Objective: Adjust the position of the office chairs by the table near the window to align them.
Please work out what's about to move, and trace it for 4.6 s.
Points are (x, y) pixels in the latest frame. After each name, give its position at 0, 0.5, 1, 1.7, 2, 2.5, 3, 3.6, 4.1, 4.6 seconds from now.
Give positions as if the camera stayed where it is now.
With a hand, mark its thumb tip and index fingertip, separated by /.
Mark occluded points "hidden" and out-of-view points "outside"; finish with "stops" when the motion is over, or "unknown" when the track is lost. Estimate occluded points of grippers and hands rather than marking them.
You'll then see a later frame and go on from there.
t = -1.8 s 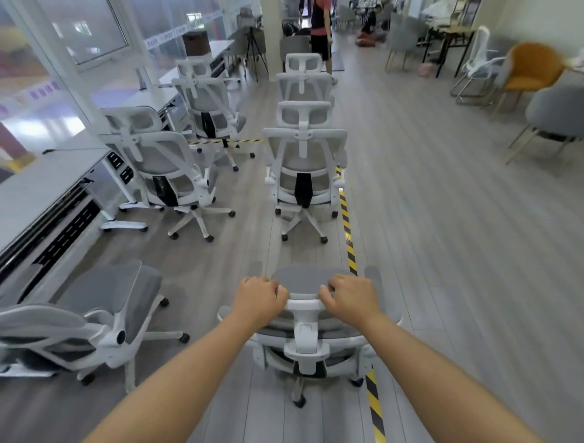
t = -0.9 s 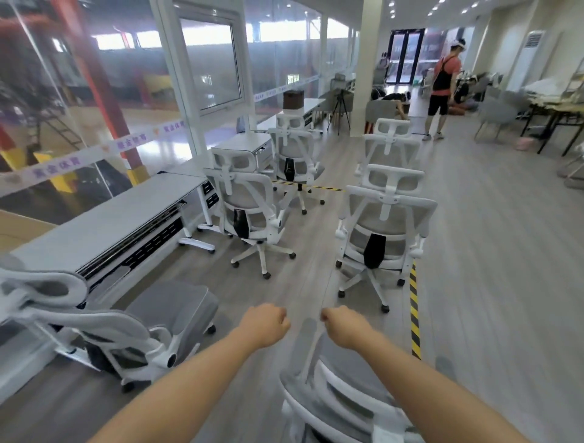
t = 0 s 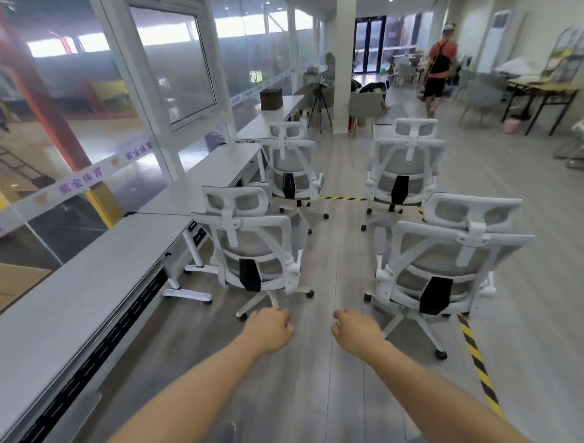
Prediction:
white office chair with gray seat: (292, 170) (292, 170) (292, 170) (292, 170) (297, 168) (296, 172) (299, 169) (297, 161) (296, 155) (298, 148)
left hand: (287, 321)/(282, 323) (311, 210)/(306, 214) (311, 164)/(308, 168) (312, 125)/(310, 129) (299, 120)/(297, 122) (281, 121)/(280, 128) (282, 121)/(281, 126) (289, 121)/(287, 126) (293, 119)/(293, 122) (299, 115)/(300, 120)
right hand: (336, 321)/(337, 319) (344, 209)/(346, 210) (338, 162)/(340, 165) (331, 125)/(330, 127) (314, 120)/(314, 121) (291, 128)/(288, 127) (294, 127)/(288, 127) (298, 116)/(301, 122) (299, 115)/(302, 117) (301, 113)/(303, 115)

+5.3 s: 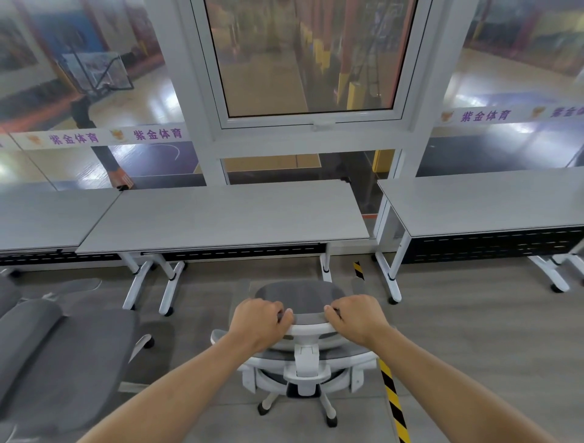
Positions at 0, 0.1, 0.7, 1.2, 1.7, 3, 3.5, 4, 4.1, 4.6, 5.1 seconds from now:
white office chair with gray seat: (306, 345) (306, 345) (307, 338) (306, 330) (307, 328) (303, 332) stops
white office chair with gray seat: (57, 361) (57, 361) (57, 361) (57, 361) (57, 361) (57, 361) (57, 361) (57, 361) (57, 361) outside outside
left hand: (288, 307)/(274, 320) (288, 306)/(274, 319) (290, 299)/(276, 315) (288, 287)/(274, 304) (288, 286)/(274, 302) (240, 288)/(231, 303) (34, 325)/(32, 336) outside outside outside outside
right hand: (328, 305)/(346, 323) (328, 304)/(346, 322) (329, 296)/(350, 313) (328, 286)/(348, 301) (328, 284)/(347, 299) (289, 274)/(280, 274) (99, 302)/(109, 303) outside outside outside outside

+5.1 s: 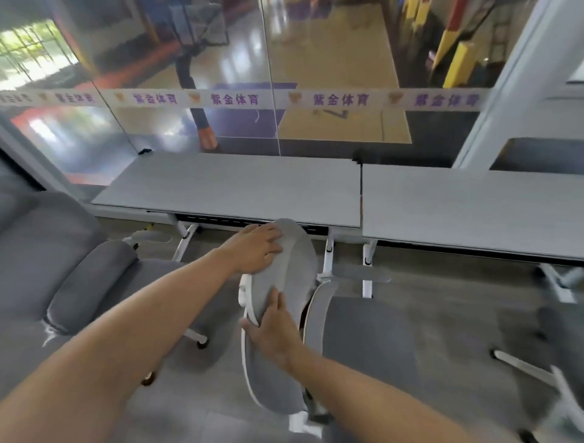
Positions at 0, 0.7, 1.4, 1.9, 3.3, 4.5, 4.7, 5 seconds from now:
white office chair with gray seat: (306, 338) (326, 344) (346, 343) (350, 340) (353, 347) stops
left hand: (273, 252)/(282, 248) (285, 275)/(290, 273) (365, 323)/(347, 341) (358, 325)/(338, 342) (366, 334)/(344, 349) (365, 336)/(344, 351) stops
right hand: (241, 320)/(275, 286) (318, 353)/(310, 311) (419, 330)/(440, 356) (426, 336)/(441, 363) (436, 348)/(456, 377) (436, 350)/(453, 378) stops

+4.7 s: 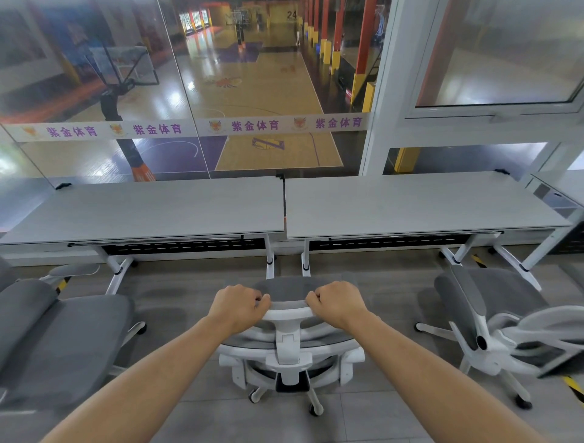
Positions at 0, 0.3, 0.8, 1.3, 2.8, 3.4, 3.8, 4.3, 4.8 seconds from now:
white office chair with gray seat: (290, 338) (290, 339) (286, 339) outside stops
white office chair with gray seat: (44, 340) (44, 340) (44, 340) (44, 340) outside outside outside outside outside
left hand: (263, 294)/(247, 310) (262, 294)/(247, 310) (256, 286)/(243, 302) (112, 310)/(106, 323) outside outside outside outside outside
right hand: (315, 292)/(329, 310) (314, 292)/(328, 310) (305, 284)/(310, 294) (177, 289)/(182, 290) outside outside outside outside outside

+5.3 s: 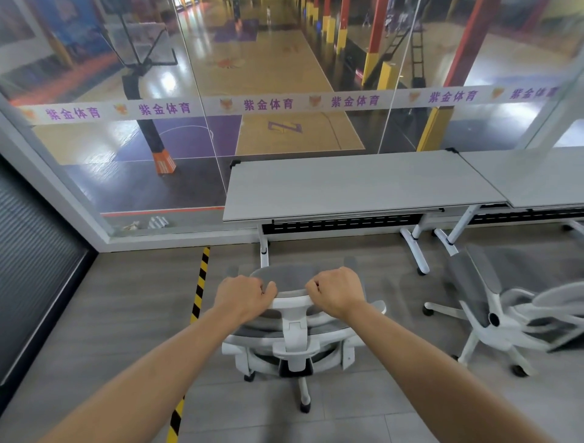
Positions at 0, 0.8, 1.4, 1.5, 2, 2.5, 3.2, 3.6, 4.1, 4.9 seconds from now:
white office chair with gray seat: (295, 327) (289, 322) (285, 319) (284, 319) (280, 318) (285, 321) (286, 322) (283, 323) (285, 324) (297, 306)
left hand: (271, 280)/(255, 300) (262, 273)/(244, 296) (256, 274)/(236, 297) (255, 273)/(235, 296) (253, 265)/(235, 284) (260, 269)/(246, 288) (263, 270)/(252, 285) (259, 269)/(245, 284) (259, 271)/(246, 288) (424, 244)/(417, 246)
right hand: (317, 278)/(329, 296) (305, 271)/(319, 288) (298, 268)/(312, 283) (298, 268)/(312, 284) (297, 270)/(310, 285) (305, 271)/(317, 288) (305, 267)/(326, 286) (301, 268)/(320, 287) (303, 268)/(322, 286) (479, 258)/(475, 264)

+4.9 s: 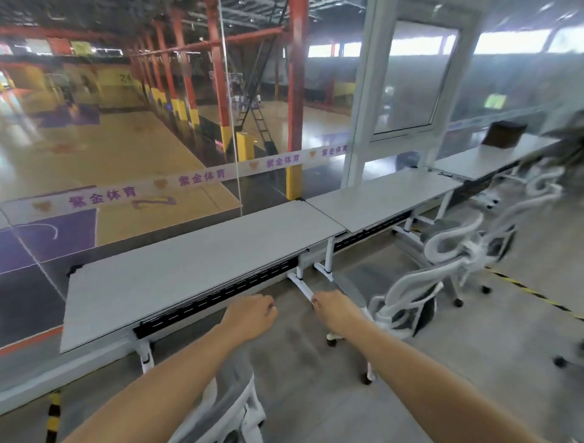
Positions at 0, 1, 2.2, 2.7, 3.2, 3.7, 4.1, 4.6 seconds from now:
left hand: (274, 305)/(271, 309) outside unknown

